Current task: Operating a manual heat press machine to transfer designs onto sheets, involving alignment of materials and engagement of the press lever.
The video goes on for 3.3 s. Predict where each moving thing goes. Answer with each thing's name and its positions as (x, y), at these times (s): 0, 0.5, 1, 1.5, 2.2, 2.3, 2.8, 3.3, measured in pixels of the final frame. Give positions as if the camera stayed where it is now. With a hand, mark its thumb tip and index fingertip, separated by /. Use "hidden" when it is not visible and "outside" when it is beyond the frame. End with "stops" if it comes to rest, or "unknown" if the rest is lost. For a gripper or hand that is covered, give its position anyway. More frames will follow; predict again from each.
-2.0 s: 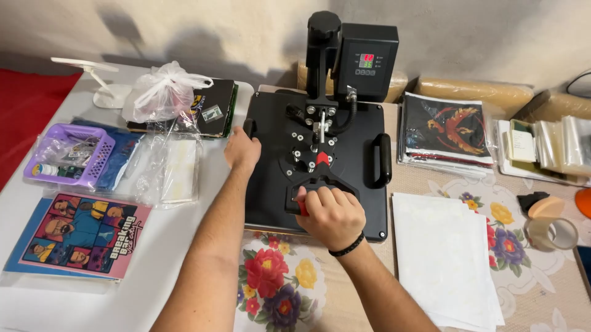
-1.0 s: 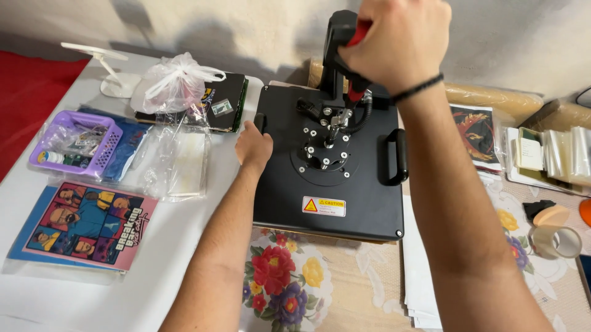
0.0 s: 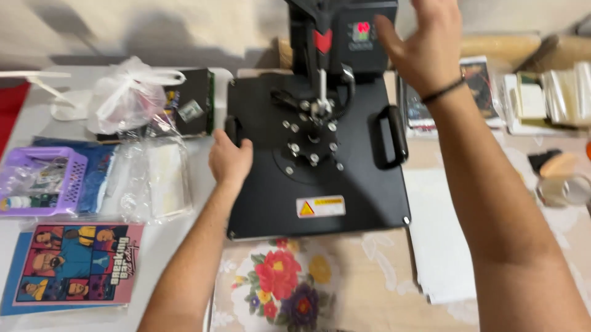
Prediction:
black press lever with red grip: (321, 13) (321, 13) (380, 16) (427, 19) (427, 25) (419, 32) hidden hidden
black swing-away heat platen: (312, 149) (299, 147) (347, 134) (378, 98) (394, 78) (390, 96) stops
left hand: (242, 142)/(226, 136) (238, 137)/(222, 135) (300, 153)/(277, 156) (388, 136)/(357, 138) (426, 126)/(407, 128) (349, 162)/(344, 153) (229, 232)/(225, 231) (230, 226)/(224, 225)

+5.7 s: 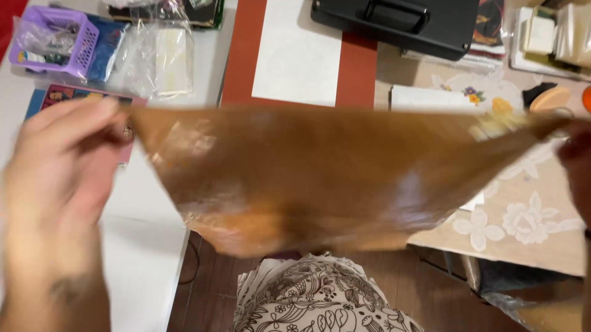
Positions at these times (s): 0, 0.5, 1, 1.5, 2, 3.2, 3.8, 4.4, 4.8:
brown Teflon sheet: (319, 175) (312, 177) (312, 185) (303, 168) stops
white transfer sheet: (299, 51) (299, 51) (299, 51) (299, 51) (299, 51) (300, 39) (116, 178) (59, 305) (66, 304)
left hand: (113, 106)/(117, 122) (227, 125)/(218, 130) (238, 185)/(235, 186) (229, 127)/(228, 124) (246, 80)/(248, 89) (256, 73)/(254, 77) (110, 252)/(111, 252) outside outside
right hand: (563, 146)/(556, 134) (435, 150)/(429, 146) (387, 188)/(391, 190) (386, 127)/(389, 125) (342, 94)/(340, 103) (339, 92)/(342, 98) (187, 172)/(189, 169) (118, 282)/(126, 279) (120, 281)/(131, 278)

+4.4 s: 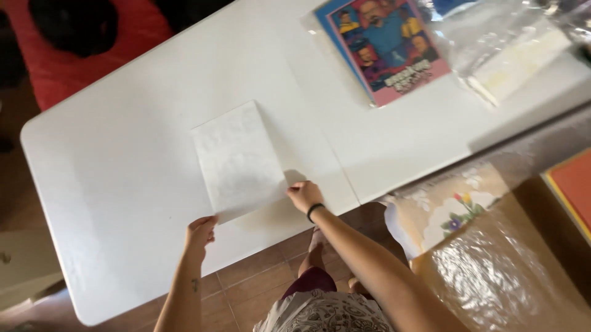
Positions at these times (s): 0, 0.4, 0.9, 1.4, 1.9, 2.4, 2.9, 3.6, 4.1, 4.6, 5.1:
white transfer sheet: (240, 161) (243, 165) (277, 150) stops
left hand: (218, 218)/(216, 218) (226, 222)/(224, 223) (240, 226)/(207, 218) (494, 264)/(484, 256) outside outside outside outside outside outside outside
right hand: (287, 192)/(288, 192) (291, 196)/(295, 199) (366, 230)/(371, 226) outside outside outside outside outside outside outside outside

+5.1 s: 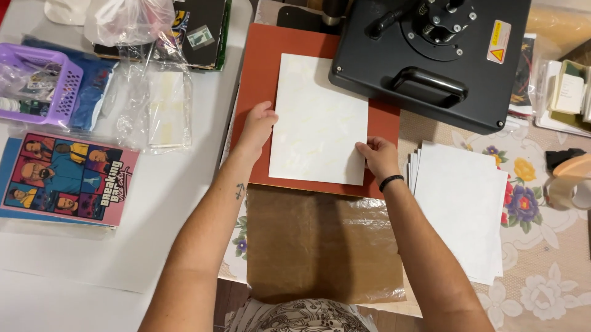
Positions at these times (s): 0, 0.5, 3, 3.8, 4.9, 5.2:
brown Teflon sheet: (323, 242) (323, 242) (347, 174) (317, 194) (316, 179) (316, 178)
white transfer sheet: (320, 120) (334, 114) stops
left hand: (275, 118)/(266, 104) (250, 144)/(237, 132) (131, 217)/(118, 215) (212, 259)/(216, 257) (224, 153)/(221, 149) (226, 154)/(223, 152)
right hand: (359, 144)/(361, 142) (394, 159)/(407, 150) outside (415, 280)/(418, 276) (408, 164)/(410, 166) (405, 167)/(406, 168)

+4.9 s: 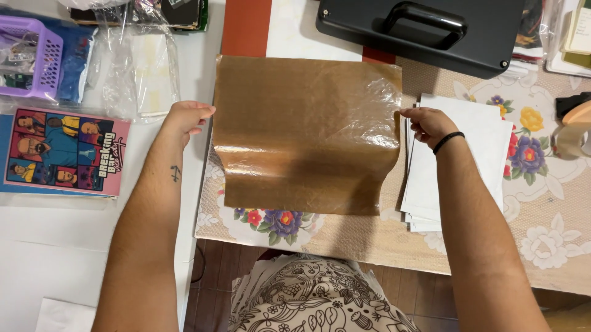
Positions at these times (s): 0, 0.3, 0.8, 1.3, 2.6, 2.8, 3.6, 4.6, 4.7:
black swing-away heat platen: (420, 23) (420, 23) (420, 23) (420, 23) (420, 23) (420, 23) outside outside outside
brown Teflon sheet: (307, 134) (307, 134) (305, 103) (307, 68) (313, 38) (313, 39) (282, 112) stops
left hand: (211, 111)/(209, 108) (213, 111)/(211, 111) (216, 85)/(213, 84) (227, 45)/(225, 47) (223, 49)/(220, 52) (222, 48)/(220, 50) (309, 163)/(311, 135) (341, 134)/(325, 96) (353, 108)/(342, 79)
right hand: (402, 113)/(405, 115) (399, 116)/(401, 118) (401, 92)/(401, 89) (403, 63)/(402, 56) (402, 77)/(401, 82) (402, 78)/(402, 83) (453, 7)/(450, 10) (442, 12)/(444, 16) (435, 19)/(437, 23)

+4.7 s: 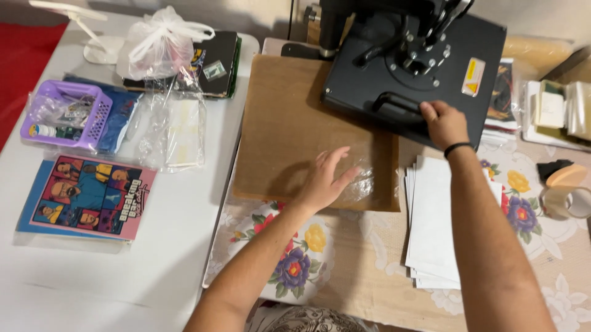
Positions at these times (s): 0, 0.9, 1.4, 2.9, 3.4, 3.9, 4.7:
black press lever with red grip: (454, 13) outside outside hidden hidden (346, 49) (326, 140)
black swing-away heat platen: (416, 72) (353, 118) (324, 119) (325, 118) (325, 119) (321, 112) (321, 117)
left hand: (359, 172)/(349, 148) (290, 105)/(268, 90) (258, 84)/(246, 83) (256, 86)/(249, 92) (256, 86)/(250, 93) (256, 91)/(247, 99) (257, 92)/(249, 96)
right hand: (423, 103)/(425, 105) (269, 157)/(279, 125) (390, 62)/(398, 34) unknown

